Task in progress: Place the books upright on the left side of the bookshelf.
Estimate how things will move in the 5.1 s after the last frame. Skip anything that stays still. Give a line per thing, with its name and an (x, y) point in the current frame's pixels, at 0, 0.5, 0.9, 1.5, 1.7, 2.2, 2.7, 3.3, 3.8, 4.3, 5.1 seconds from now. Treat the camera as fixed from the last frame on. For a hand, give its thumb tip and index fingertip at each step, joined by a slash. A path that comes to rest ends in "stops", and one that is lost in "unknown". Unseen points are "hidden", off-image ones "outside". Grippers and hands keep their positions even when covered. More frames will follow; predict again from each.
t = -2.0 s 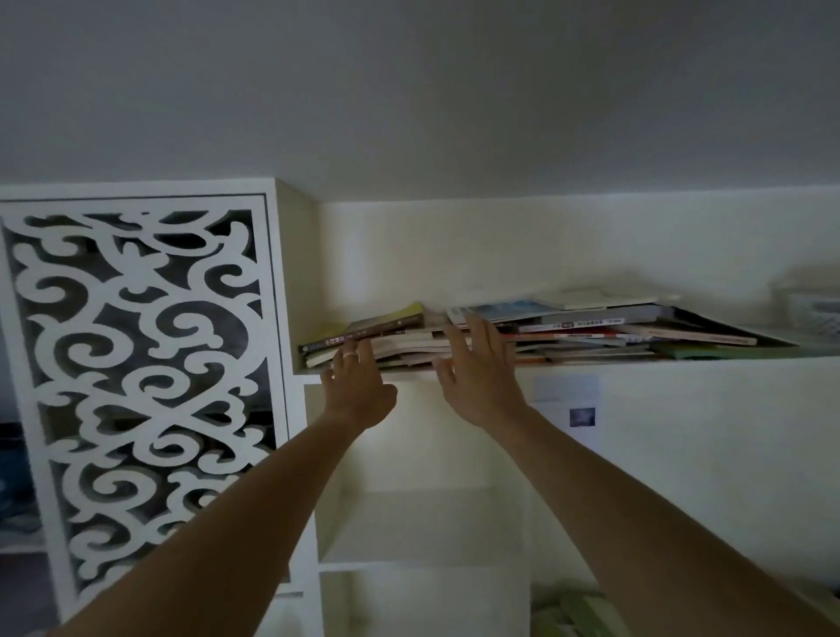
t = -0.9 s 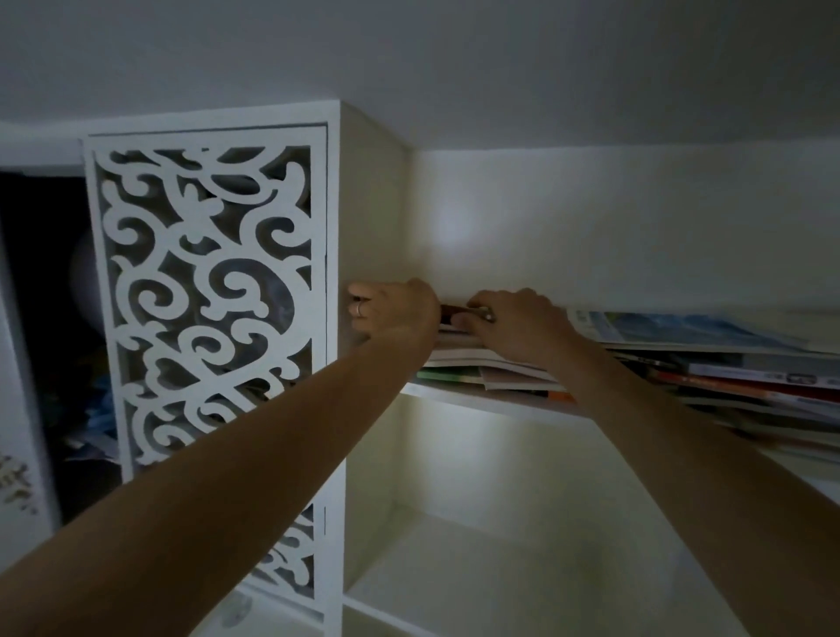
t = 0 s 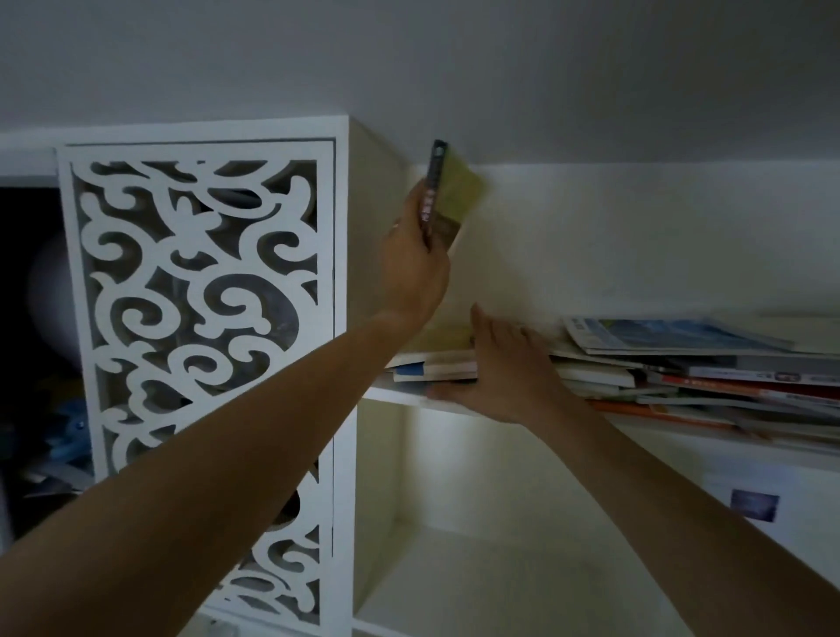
yellow-brown book with dark spine: (444, 210) (392, 243) (397, 264) (360, 232) stops
white illustrated book with brown spine: (446, 344) (441, 346) (511, 323) (476, 339) (491, 336) (476, 335) (450, 302) (396, 259) (378, 267) (368, 232) (368, 232)
pale yellow book: hidden hidden hidden (470, 344) (470, 344) (470, 344) (470, 344) (470, 344) (470, 344) (471, 335) (454, 264)
left hand: (431, 226)/(426, 186) (395, 252)/(368, 215) (393, 277)/(375, 229) (463, 362)/(456, 338) (428, 378)/(451, 340) (443, 342)/(465, 333) (452, 292)/(475, 303) (393, 224)/(378, 180) (392, 309)/(387, 309) (469, 345)/(464, 347) (419, 269)/(414, 277)
right hand: (424, 383)/(479, 307) (421, 367)/(448, 354) (421, 357)/(452, 340) (478, 321)/(491, 342) (495, 313)/(511, 342) (474, 331)/(488, 341) (453, 271)/(442, 274) (378, 329)/(407, 311) (382, 364)/(398, 374) (460, 346)/(505, 345) (461, 301)/(478, 276)

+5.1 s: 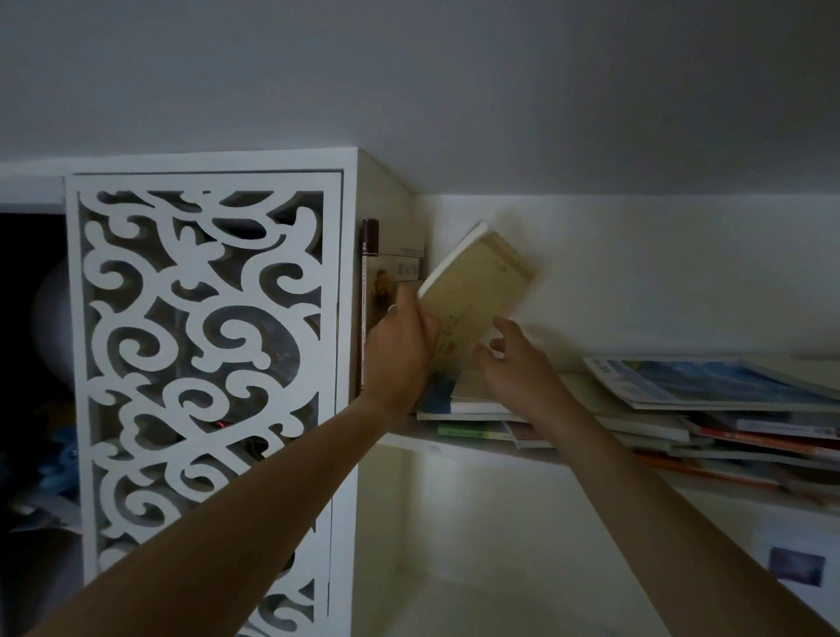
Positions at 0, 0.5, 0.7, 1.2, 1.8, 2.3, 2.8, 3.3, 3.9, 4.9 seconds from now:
pale yellow book: (466, 302) (403, 293) (395, 286) (407, 296) (410, 293) (402, 282) (386, 260) stops
white paperback book: (492, 394) (492, 394) (492, 394) (517, 398) (522, 371) (507, 277) (408, 290) (413, 289) (399, 265) (394, 256)
light blue book: (486, 412) (486, 412) (486, 412) (486, 412) (486, 412) (486, 412) (486, 412) (507, 375) (417, 278) (406, 298)
left hand: (427, 303)/(422, 312) (419, 341)/(391, 288) (430, 344)/(398, 288) (436, 350)/(414, 302) (423, 351)/(421, 314) (421, 332)/(407, 286) (412, 338)/(388, 281) (411, 343)/(412, 292) (418, 330)/(408, 288) (404, 336)/(401, 288)
right hand: (472, 338)/(489, 311) (396, 300)/(395, 292) (384, 306)/(388, 293) (513, 417)/(505, 389) (552, 393)/(521, 357) (518, 291)/(520, 291) (403, 318)/(402, 324) (524, 381)/(504, 357) (432, 300)/(428, 304) (487, 383)/(478, 367)

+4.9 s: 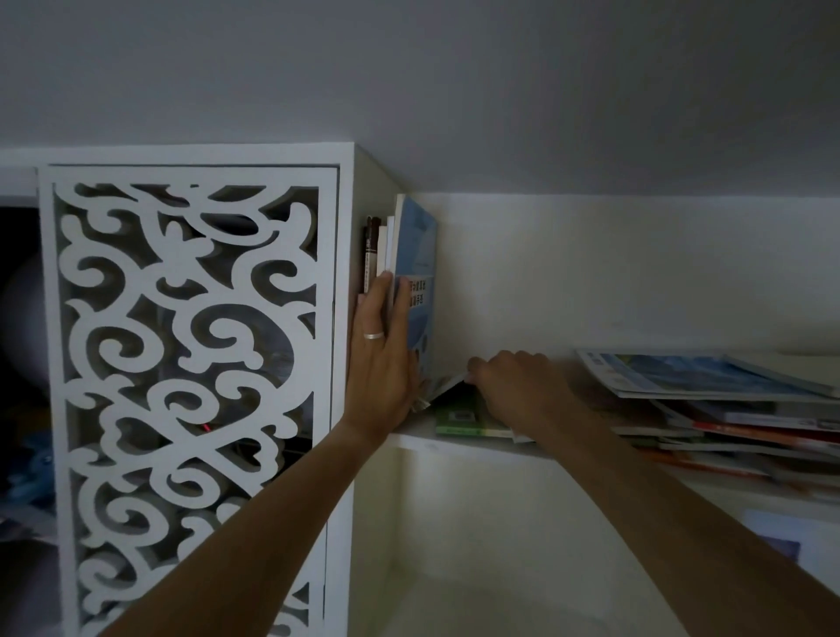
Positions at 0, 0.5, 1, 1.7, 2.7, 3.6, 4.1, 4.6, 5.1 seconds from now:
light blue book: (415, 296) (416, 301) (420, 297) (427, 300) (420, 250) (411, 245) (403, 268) stops
small book with orange back cover: (459, 385) (468, 383) (463, 392) (534, 296) (422, 316) (418, 296) hidden hidden hidden
thin book with blue picture and white border: (689, 376) (689, 376) (689, 376) (689, 376) (689, 376) (466, 280) (416, 277) (433, 291) (443, 285)
small pink book: (556, 432) (556, 432) (556, 432) (556, 432) (556, 432) hidden hidden (581, 446) (562, 351)
left hand: (400, 334)/(398, 285) (412, 333)/(408, 287) (415, 336)/(407, 287) (422, 335)/(413, 292) (436, 347)/(418, 291) (434, 326)/(419, 282) (408, 326)/(407, 277) (417, 349)/(428, 306) (425, 341)/(421, 295)
right hand: (484, 381)/(474, 365) (484, 357)/(494, 347) (473, 414)/(447, 383) (542, 282)/(537, 294) (602, 352)/(600, 329) (491, 252)/(487, 265) (435, 310)/(422, 311) (457, 408)/(461, 381) (586, 354)/(592, 364)

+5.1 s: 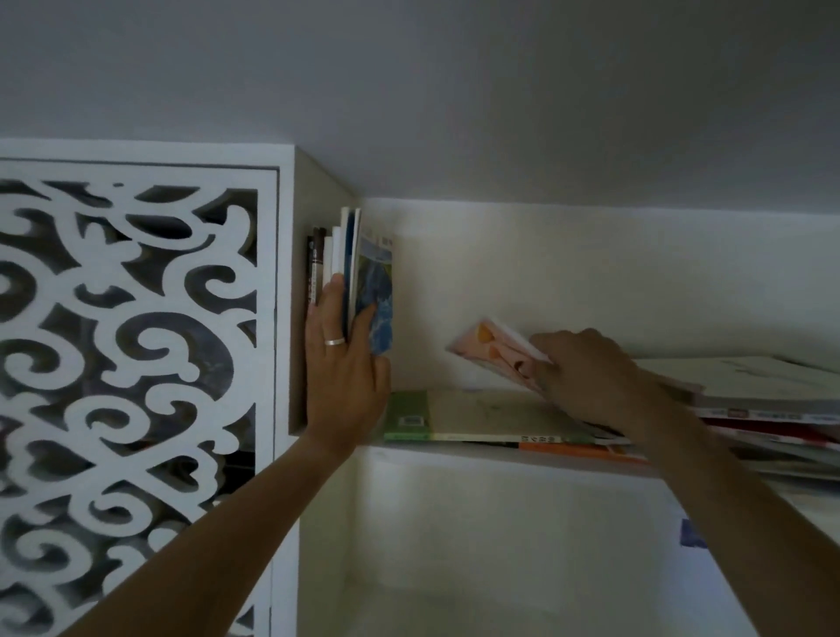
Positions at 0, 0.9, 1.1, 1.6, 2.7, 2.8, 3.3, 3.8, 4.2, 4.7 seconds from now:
thin book with blue picture and white border: (374, 292) (353, 277) stops
small pink book: (505, 355) (360, 307) (364, 312) (368, 307) hidden hidden hidden hidden hidden hidden
green and cream book: (479, 418) (479, 418) (455, 419) (466, 400) (374, 316) (375, 314) (400, 316) (401, 317) (396, 313) (387, 305)
bunch of red, white and gray books: (742, 397) (742, 397) (742, 397) (742, 397) (742, 397) (742, 397) (787, 404) (755, 395) (720, 387) (532, 379)
left hand: (373, 347)/(368, 301) (384, 350)/(377, 298) (381, 354)/(372, 296) (377, 343)/(374, 299) (390, 364)/(380, 358) (386, 374)/(375, 370) (393, 372)/(399, 364) (386, 375)/(397, 370) (391, 372)/(398, 368) (404, 380)/(405, 361)
right hand: (528, 357)/(534, 366) (377, 359)/(365, 357) (428, 448)/(434, 407) (502, 416)/(485, 397) (395, 426)/(400, 438) (400, 426)/(403, 435) (634, 444)/(644, 372) (634, 404)/(618, 334) (660, 411)/(664, 355) (456, 411)/(470, 330)

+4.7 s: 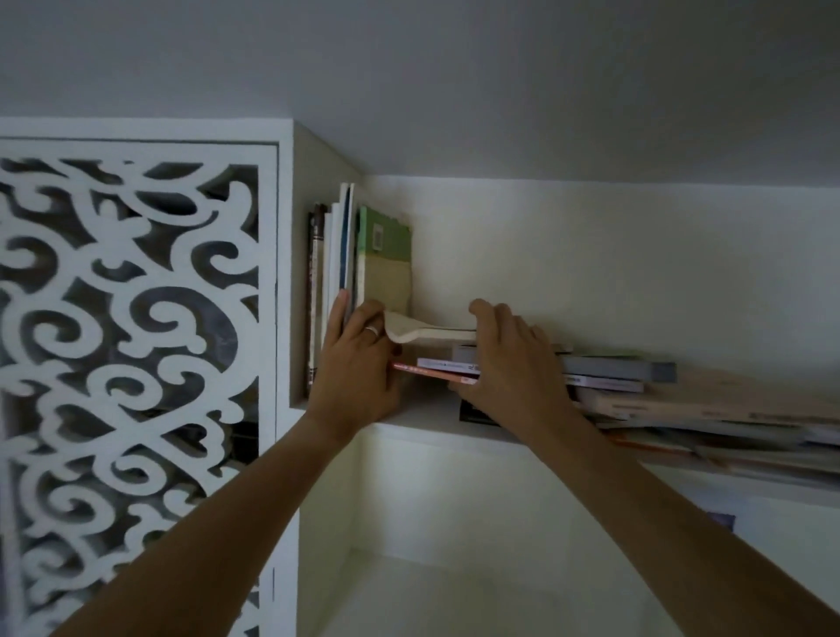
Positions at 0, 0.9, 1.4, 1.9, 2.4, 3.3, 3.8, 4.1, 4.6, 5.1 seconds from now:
green and cream book: (383, 282) (371, 280) (361, 271) (361, 266) (360, 256) stops
bunch of red, white and gray books: (525, 359) (436, 276) (394, 300) (401, 285) (382, 281) (395, 280) (408, 295) stops
bunch of books with peach back cover: (709, 398) (709, 398) (709, 398) (709, 398) (709, 398) (709, 398) (709, 398) (755, 420) (703, 396) (673, 390)
left hand: (403, 358)/(405, 339) (398, 332)/(400, 316) (404, 336)/(399, 291) (415, 342)/(396, 283) (387, 329)/(374, 276) (405, 336)/(389, 284) (412, 357)/(417, 331) stops
right hand: (454, 390)/(470, 310) (445, 313)/(492, 297) (403, 376)/(451, 309) (429, 354)/(468, 330) (361, 401)/(408, 355) (376, 388)/(410, 305) (522, 413)/(516, 374) (691, 496)/(622, 396) (660, 437)/(639, 379) (640, 406)/(628, 368)

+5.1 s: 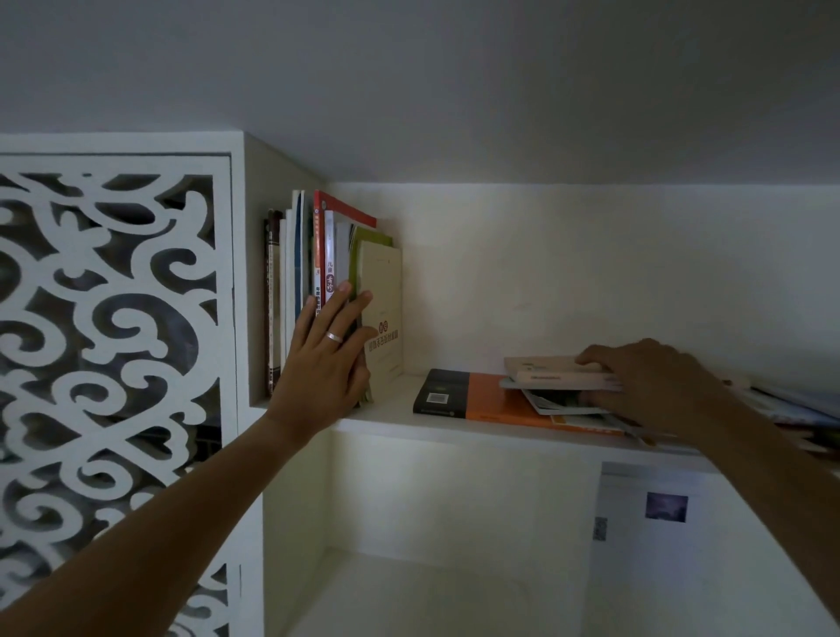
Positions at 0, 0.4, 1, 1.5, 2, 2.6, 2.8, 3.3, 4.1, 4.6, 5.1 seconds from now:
bunch of red, white and gray books: (357, 289) (359, 288) (348, 277) (338, 275) (342, 291) stops
bunch of books with peach back cover: (597, 373) (594, 375) (439, 287) (383, 303) (402, 310) (418, 308) (419, 307) (429, 306) (392, 258) stops
bunch of thin books with green illustrated cover: (571, 405) (571, 405) (571, 405) (571, 405) (571, 405) (655, 399) (636, 391) (516, 285) (448, 311) (431, 285) (421, 285)
left hand: (365, 352)/(371, 333) (363, 352)/(370, 331) (365, 347)/(372, 314) (369, 347)/(354, 289) (405, 350)/(388, 293) (457, 355)/(417, 362) (450, 353)/(420, 364) (456, 336)/(453, 356) (413, 301)/(402, 285) (419, 301)/(393, 252) (406, 328)/(408, 280)
right hand: (582, 392)/(573, 357) (582, 390)/(568, 356) (455, 277)/(462, 298) (352, 319)/(378, 297) (422, 366)/(415, 362) (590, 418)/(572, 379) (573, 395)/(569, 379) (485, 271)/(485, 270) (456, 369)/(452, 333) (397, 356)/(406, 317) (386, 400)/(396, 322)

